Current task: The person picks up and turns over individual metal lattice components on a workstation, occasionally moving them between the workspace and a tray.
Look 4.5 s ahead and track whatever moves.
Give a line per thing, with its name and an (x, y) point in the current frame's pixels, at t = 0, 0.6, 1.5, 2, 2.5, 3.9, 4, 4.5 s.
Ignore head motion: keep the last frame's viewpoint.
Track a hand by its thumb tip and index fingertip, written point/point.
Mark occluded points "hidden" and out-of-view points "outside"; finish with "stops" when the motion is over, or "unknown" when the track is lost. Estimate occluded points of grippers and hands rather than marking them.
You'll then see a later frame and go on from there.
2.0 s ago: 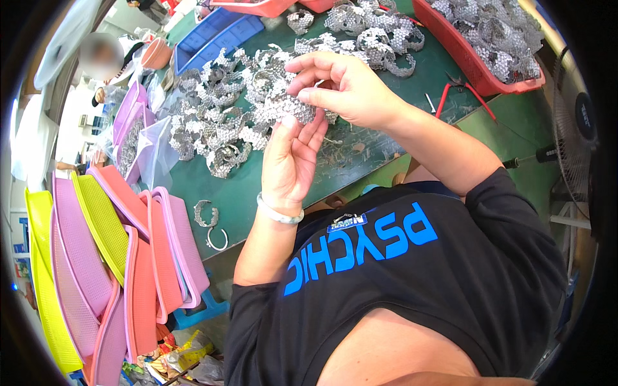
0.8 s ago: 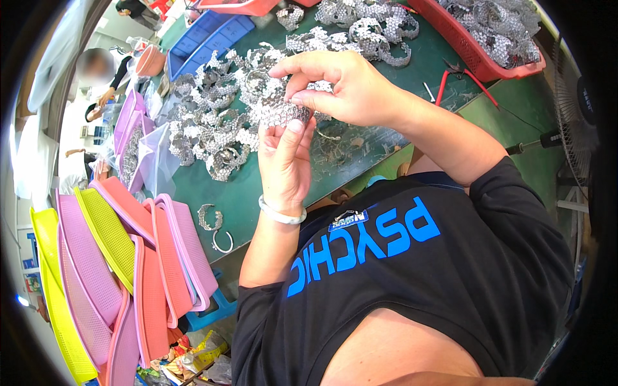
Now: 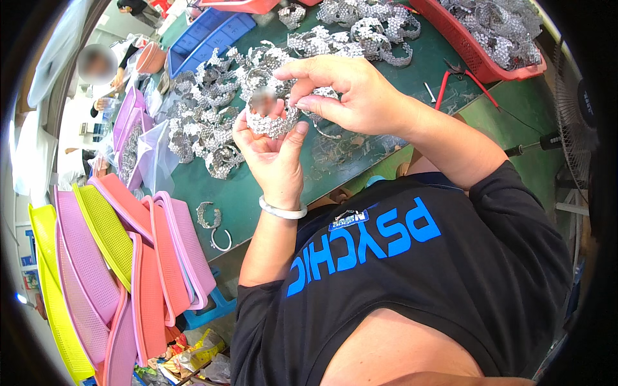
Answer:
silver metal lattice cuff: (272, 119) (272, 119) (257, 62) (201, 4) hidden hidden hidden hidden
left hand: (306, 123)/(252, 105) (306, 123)/(254, 103) (242, 68)/(262, 73) outside (241, 31)/(235, 31) (309, 115)/(307, 107) (306, 111)/(304, 103) (305, 104)/(305, 91)
right hand: (308, 100)/(279, 73) (307, 102)/(279, 70) (380, 123)/(380, 102) (380, 126)/(380, 107) (385, 123)/(383, 107) (365, 127)/(355, 113) (356, 130)/(343, 120) (355, 123)/(355, 120)

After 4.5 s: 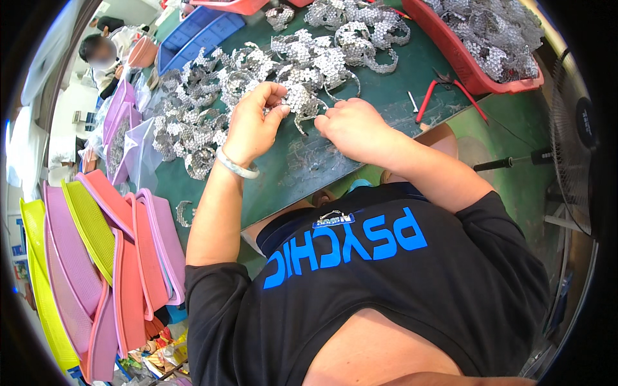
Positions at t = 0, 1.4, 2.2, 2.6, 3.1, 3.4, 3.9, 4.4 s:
silver metal lattice cuff: (300, 100) (308, 105) (296, 106) (294, 106) (284, 108) (279, 108) (276, 112) (284, 113)
left hand: (281, 110)/(282, 97) (284, 111)/(288, 103) (267, 117)/(286, 123) (267, 117)/(284, 124) (279, 121)/(293, 128) (292, 122)/(302, 132) (304, 122)/(301, 140) (307, 127)/(308, 123)
right hand: (331, 131)/(331, 127) (342, 124)/(337, 114) (319, 123)/(306, 106) (319, 117)/(306, 98) (320, 114)/(308, 96) (315, 110)/(306, 91) (302, 124)/(297, 86) (296, 131)/(299, 79)

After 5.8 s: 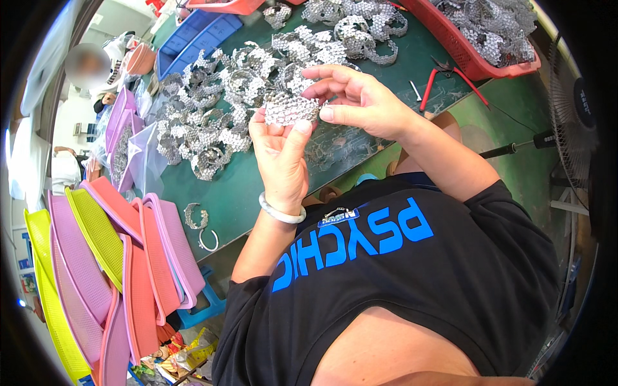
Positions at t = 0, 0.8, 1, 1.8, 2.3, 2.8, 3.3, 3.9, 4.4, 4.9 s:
silver metal lattice cuff: (291, 109) (294, 109) (295, 108) (303, 106) (304, 109) (302, 106) (301, 106) stops
left hand: (306, 122)/(272, 100) (321, 128)/(268, 103) (322, 131)/(269, 102) (322, 134)/(276, 93) (314, 135)/(270, 91) (304, 126)/(265, 93) (304, 125)/(265, 95) (305, 124)/(256, 98) (311, 121)/(245, 97) (314, 125)/(250, 92)
right hand: (325, 115)/(303, 76) (318, 117)/(300, 76) (316, 117)/(299, 76) (317, 122)/(299, 73) (319, 117)/(300, 72) (317, 114)/(303, 76) (316, 112)/(303, 81) (318, 108)/(308, 78) (316, 120)/(314, 73) (313, 126)/(313, 76)

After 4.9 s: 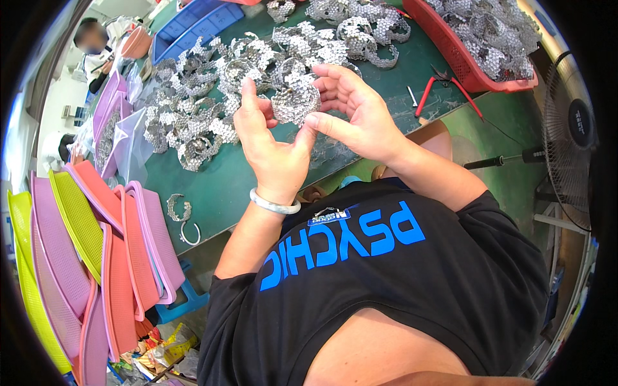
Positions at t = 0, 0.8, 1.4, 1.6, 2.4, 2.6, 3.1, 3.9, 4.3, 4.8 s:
silver metal lattice cuff: (295, 103) (303, 108) (299, 108) (294, 104) (296, 106) (297, 106) (294, 106) (290, 101) outside outside
left hand: (310, 121)/(248, 81) (300, 123)/(278, 91) (306, 123)/(278, 89) (309, 123)/(269, 89) (316, 126)/(258, 87) (315, 127)/(256, 87) (310, 127)/(250, 88) (300, 134)/(245, 94) (279, 154)/(241, 124) (274, 167)/(256, 142)
right hand: (310, 122)/(314, 71) (320, 117)/(312, 68) (324, 110)/(307, 75) (325, 109)/(308, 78) (316, 126)/(304, 77) (315, 126)/(304, 75) (311, 126)/(301, 73) (303, 119)/(298, 71) outside outside

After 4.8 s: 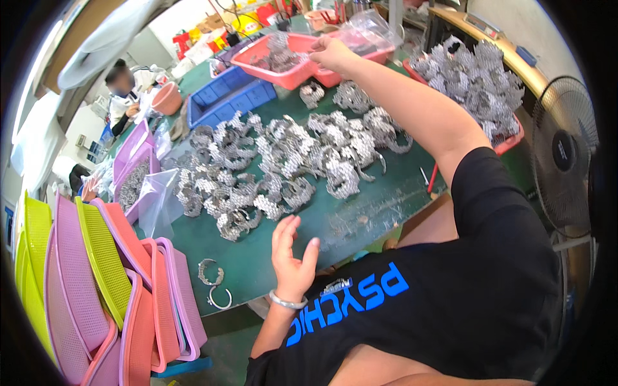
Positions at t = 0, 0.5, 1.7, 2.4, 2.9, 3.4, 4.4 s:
silver metal lattice cuff: (342, 179) (342, 179) (340, 167) (347, 176) (336, 182) (329, 161) (325, 203)
left hand: (311, 241)/(298, 219) (318, 237)/(309, 216) (325, 235)/(317, 215) (326, 239)/(318, 220) (326, 240)/(318, 222) (326, 239)/(318, 222) (301, 200)/(316, 187)
right hand: (306, 58)/(309, 49) (342, 121)/(332, 108) (348, 178)/(348, 135) (355, 210)/(339, 196) (346, 191)/(335, 171) (339, 155)/(330, 139) (344, 208)/(317, 196)

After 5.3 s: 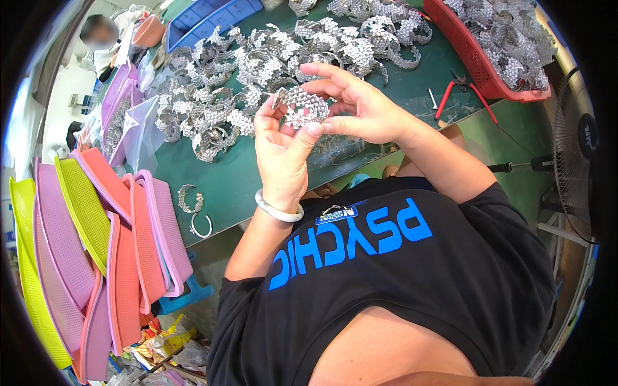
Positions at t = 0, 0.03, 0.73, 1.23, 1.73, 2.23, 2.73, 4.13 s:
silver metal lattice cuff: (302, 108) (302, 108) (298, 109) (295, 106) (296, 105) (297, 106) (296, 104) outside
left hand: (319, 125)/(282, 95) (320, 125)/(281, 94) (316, 123)/(276, 99) (299, 115)/(282, 100) (299, 115)/(283, 99) (298, 117)/(280, 100) (286, 113)/(289, 99) (286, 146)/(284, 129)
right hand: (323, 129)/(305, 70) (323, 130)/(304, 70) (320, 126)/(298, 70) (315, 122)/(299, 73) (316, 120)/(301, 72) (316, 119)/(301, 71) (319, 117)/(305, 68) outside

